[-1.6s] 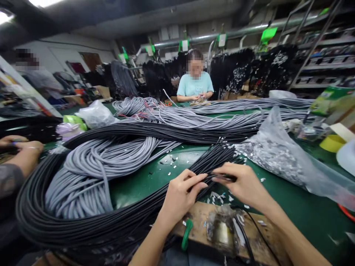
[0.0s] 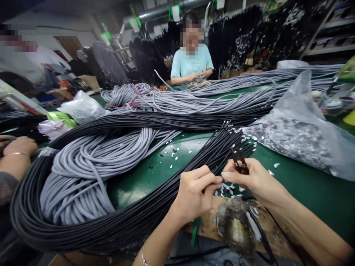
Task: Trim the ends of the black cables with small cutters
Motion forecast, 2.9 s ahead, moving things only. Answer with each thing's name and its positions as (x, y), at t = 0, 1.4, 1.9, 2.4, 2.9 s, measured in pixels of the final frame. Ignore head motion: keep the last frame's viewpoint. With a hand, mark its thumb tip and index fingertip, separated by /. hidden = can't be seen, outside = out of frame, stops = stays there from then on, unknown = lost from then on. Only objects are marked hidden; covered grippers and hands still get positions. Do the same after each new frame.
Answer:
small dark cutters: (240, 164) (243, 177) (241, 175) (242, 172) (243, 163)
black cable: (215, 179) (209, 174) (208, 173) (210, 172) (212, 175)
left hand: (219, 183)/(224, 187) (218, 175)/(220, 179) (216, 175)/(217, 177) (218, 172)/(218, 178) (222, 179)/(217, 181)
right hand: (220, 172)/(228, 178) (221, 170)/(220, 175) (220, 171)/(218, 175) (222, 170)/(221, 175) (217, 173)/(217, 174)

